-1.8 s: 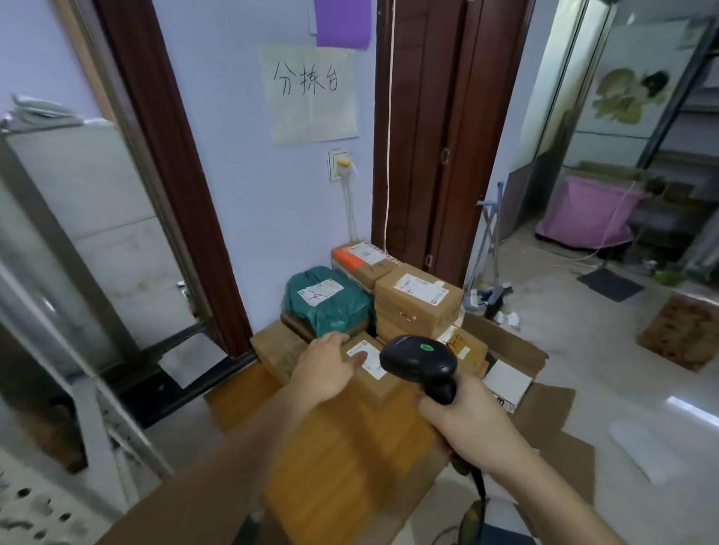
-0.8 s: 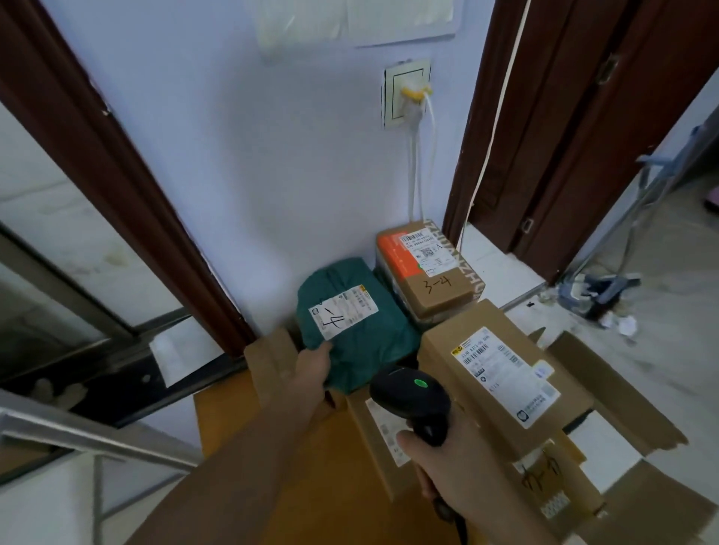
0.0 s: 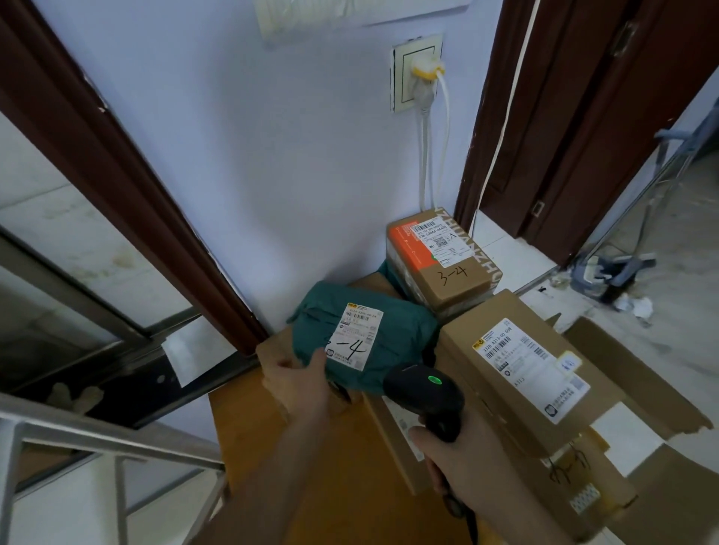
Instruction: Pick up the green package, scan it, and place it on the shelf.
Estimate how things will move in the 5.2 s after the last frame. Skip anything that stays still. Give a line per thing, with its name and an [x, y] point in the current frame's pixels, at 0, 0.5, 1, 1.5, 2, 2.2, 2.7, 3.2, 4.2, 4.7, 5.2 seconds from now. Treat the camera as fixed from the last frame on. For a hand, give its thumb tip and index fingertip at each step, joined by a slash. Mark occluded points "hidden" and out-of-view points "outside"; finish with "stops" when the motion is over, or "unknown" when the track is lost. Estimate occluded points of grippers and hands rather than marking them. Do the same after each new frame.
black handheld barcode scanner: [426, 397] [426, 413] [412, 415] [420, 415] [384, 389] [365, 404] [354, 485] outside hidden hidden hidden
green plastic mailer package: [364, 337] [367, 343] [366, 338] [366, 332] [335, 354] [330, 365] [328, 408] outside hidden hidden hidden
left hand: [324, 350]/[290, 360] [321, 319]/[306, 333] [324, 340]/[324, 340] [341, 328]/[326, 335] [308, 378]/[282, 350] [301, 398]/[278, 363] [285, 459]/[269, 412] outside unknown
right hand: [411, 433]/[436, 455] [411, 451]/[432, 475] [398, 459]/[411, 468] [404, 455]/[418, 475] [368, 430]/[379, 452] [344, 440]/[359, 466] [329, 533]/[345, 543] outside unknown

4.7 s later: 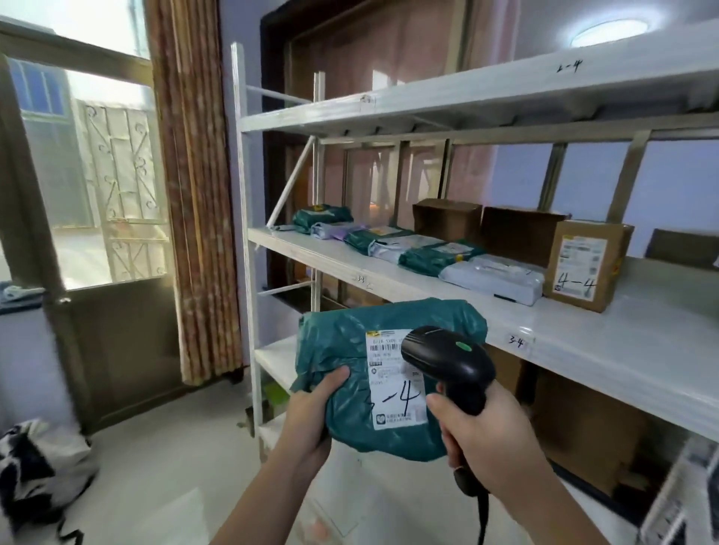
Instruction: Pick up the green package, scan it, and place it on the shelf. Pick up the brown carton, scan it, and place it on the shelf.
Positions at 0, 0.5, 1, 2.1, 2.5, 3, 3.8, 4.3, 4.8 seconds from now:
black handheld barcode scanner: [451, 362] [557, 323] [716, 359] outside outside outside hidden hidden hidden
green plastic mailer package: [384, 376] [517, 308] [621, 317] [635, 313] [632, 311] [638, 307] stops
left hand: [356, 376]/[343, 364] [472, 290]/[465, 284] [579, 276]/[576, 284] [582, 277]/[561, 277] [586, 268]/[570, 270] [656, 316]/[666, 295] outside outside unknown
right hand: [432, 399]/[442, 408] [525, 352]/[537, 364] [663, 382]/[670, 396] [717, 372]/outside [710, 375]/outside [682, 392]/[689, 403] unknown

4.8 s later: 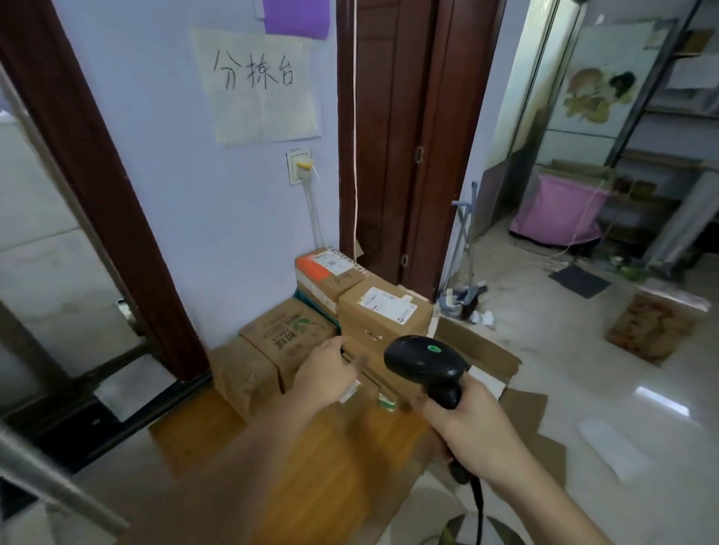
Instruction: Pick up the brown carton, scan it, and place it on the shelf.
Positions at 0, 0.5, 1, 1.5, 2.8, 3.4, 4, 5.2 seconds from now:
black handheld barcode scanner: [429, 364] [441, 300] [427, 294] [438, 296] [378, 383] outside hidden hidden
small brown carton with white label: [384, 316] [384, 316] [375, 315] [378, 317] [326, 382] outside hidden hidden
left hand: [370, 352]/[352, 338] [393, 302]/[355, 336] [393, 312]/[369, 333] [384, 320]/[369, 330] [333, 415]/[278, 386] outside unknown
right hand: [414, 396]/[426, 405] [434, 324]/[444, 326] [422, 316]/[431, 320] [432, 318]/[438, 320] [370, 420]/[386, 434] outside unknown

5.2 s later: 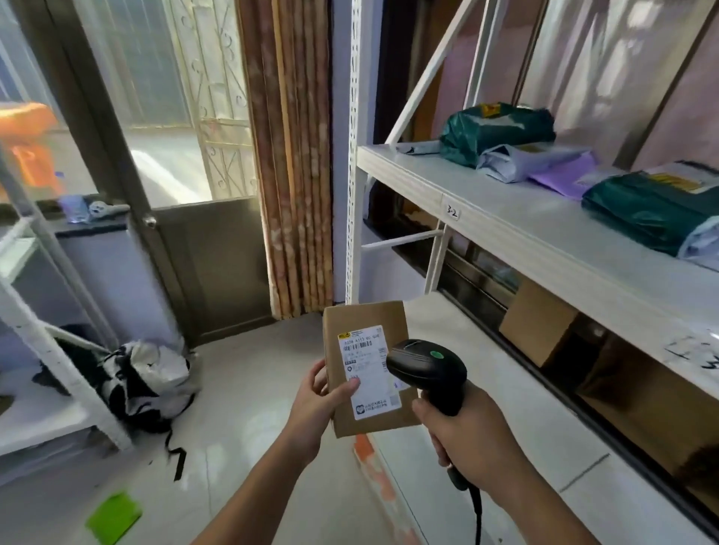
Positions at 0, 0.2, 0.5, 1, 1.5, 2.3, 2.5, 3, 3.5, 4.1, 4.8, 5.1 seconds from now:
black handheld barcode scanner: [429, 370] [409, 320] [424, 302] [435, 291] [420, 292] [420, 290] [419, 296] [388, 524] hidden hidden hidden hidden
small brown carton with white label: [370, 367] [362, 321] [388, 294] [412, 285] [420, 291] [429, 281] [429, 281] hidden hidden hidden hidden hidden
left hand: [360, 385]/[337, 359] [360, 342]/[344, 325] [382, 317]/[377, 307] [406, 308]/[409, 297] [408, 313]/[426, 294] [403, 321]/[399, 315] [432, 335]/[441, 335] outside unknown
right hand: [417, 396]/[425, 406] [395, 342]/[398, 345] [407, 315]/[408, 322] [419, 299]/[420, 305] [406, 298]/[408, 301] [404, 297]/[404, 300] [400, 303]/[397, 304] [364, 499]/[355, 504] unknown

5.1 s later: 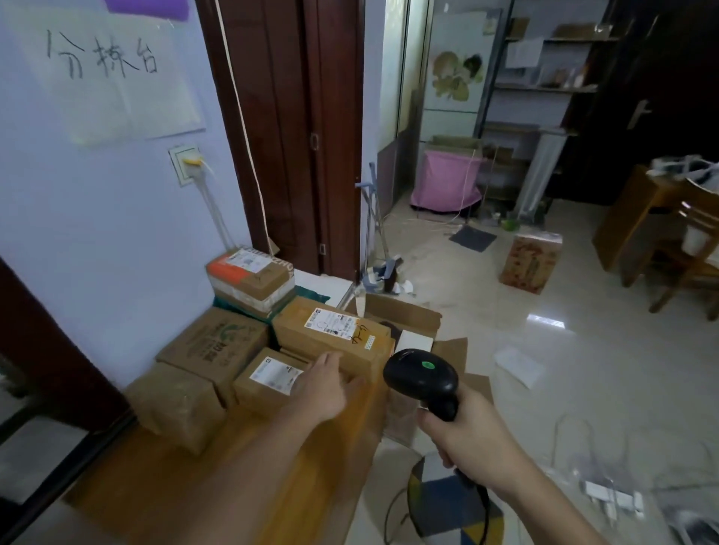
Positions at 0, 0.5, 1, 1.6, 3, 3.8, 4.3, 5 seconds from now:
black handheld barcode scanner: [424, 380] [405, 305] [407, 294] [381, 302] [360, 306] [331, 301] [320, 328] [291, 386]
long brown carton marked 4-4: [333, 335] [333, 335] [335, 334] [305, 368] [278, 366] [284, 333] [271, 350] [231, 407]
left hand: [361, 378]/[343, 348] [358, 330]/[333, 339] [379, 336]/[360, 362] [307, 385]/[298, 403] [254, 383]/[231, 427] [241, 283]/[193, 280] [224, 301]/[168, 298] [162, 373]/[92, 384]
right hand: [416, 415]/[419, 407] [404, 326]/[406, 323] [410, 312]/[416, 314] [382, 321]/[389, 323] [364, 328]/[380, 329] [333, 324]/[340, 317] [321, 355]/[331, 354] [294, 422]/[319, 423]

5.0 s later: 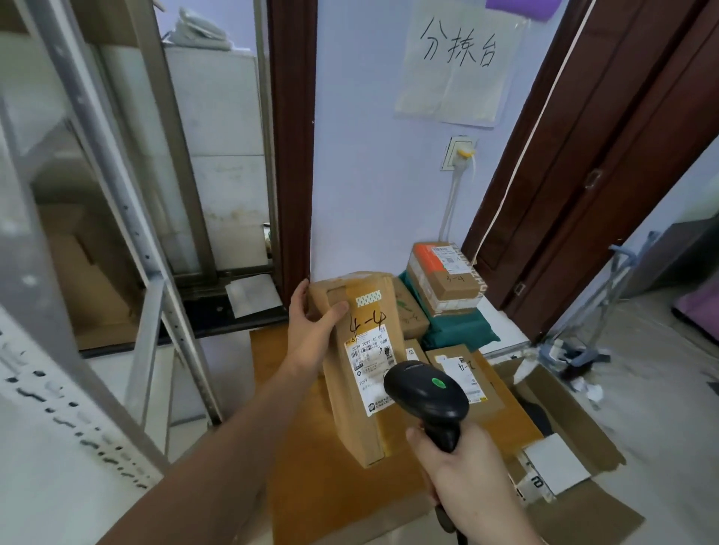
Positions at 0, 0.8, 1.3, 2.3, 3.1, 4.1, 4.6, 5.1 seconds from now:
black handheld barcode scanner: [428, 398] outside hidden hidden hidden hidden hidden hidden
long brown carton marked 4-4: [366, 366] outside hidden hidden hidden outside outside outside
left hand: [345, 306]/[307, 281] outside unknown
right hand: [410, 429]/[429, 451] outside unknown

